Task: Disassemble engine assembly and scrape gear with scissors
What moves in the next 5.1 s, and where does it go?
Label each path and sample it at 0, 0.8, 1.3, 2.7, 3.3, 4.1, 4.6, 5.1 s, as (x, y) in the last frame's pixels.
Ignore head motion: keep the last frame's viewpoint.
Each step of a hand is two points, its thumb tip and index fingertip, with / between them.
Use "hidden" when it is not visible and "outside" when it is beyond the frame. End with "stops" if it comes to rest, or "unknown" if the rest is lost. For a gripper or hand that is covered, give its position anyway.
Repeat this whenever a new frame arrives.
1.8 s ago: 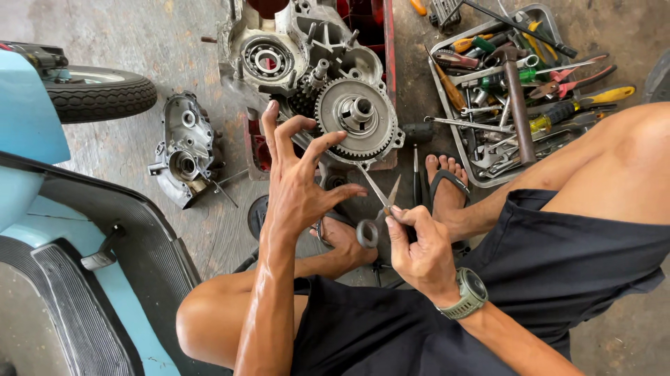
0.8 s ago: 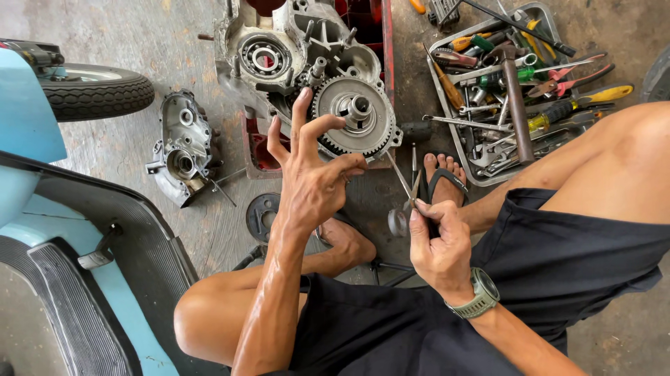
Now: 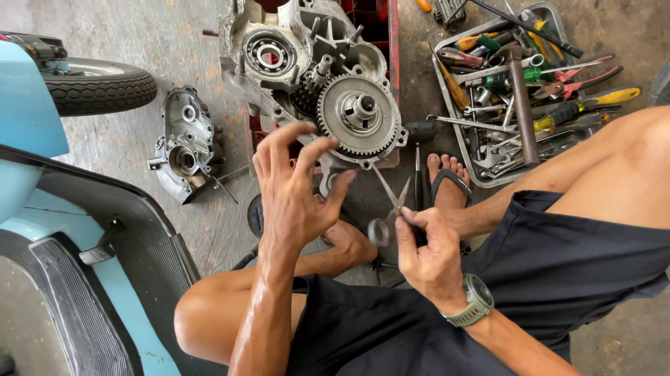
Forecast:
metal scissors: (395, 208) (372, 216) (374, 215) (422, 181) outside (490, 43) (487, 60) outside
left hand: (354, 174)/(336, 141) (370, 181)/(298, 100) (373, 181)/(296, 100) (354, 171)/(289, 99) (201, 126)/(206, 118) (257, 45)/(253, 40) (270, 34)/(271, 40) (318, 13)/(305, 25)
right hand: (401, 219)/(407, 222) (377, 235)/(384, 238) (379, 235)/(385, 237) (427, 210)/(431, 206) (509, 17)/outside (480, 92)/(492, 82) (480, 79)/(487, 72) (506, 20)/(507, 11)

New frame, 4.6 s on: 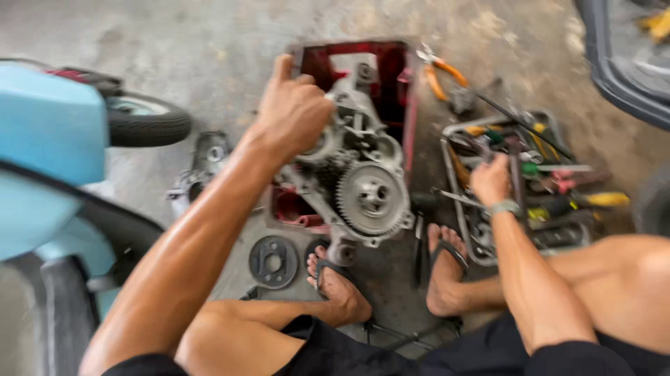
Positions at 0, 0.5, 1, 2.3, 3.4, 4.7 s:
metal scissors: (492, 149) (511, 110) outside (518, 111) (516, 171) (489, 190)
left hand: (311, 119)/(311, 123) (354, 113)/(342, 121) (532, 172)/(517, 175) (294, 150)/(254, 132) (287, 140)/(249, 135) (283, 168)/(268, 180)
right hand: (485, 165)/(492, 159) (509, 129)/(510, 122) outside (527, 133)/(534, 118) (498, 193)/(504, 184) (371, 109)/(363, 113)

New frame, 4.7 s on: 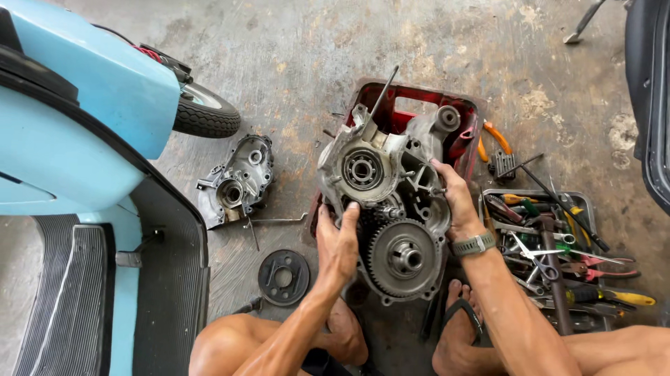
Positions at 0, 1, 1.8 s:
left hand: (359, 196)/(327, 201) (350, 206)/(345, 198) (350, 205)/(343, 194)
right hand: (438, 158)/(427, 159) (445, 177)/(431, 179) (452, 189)/(459, 186)

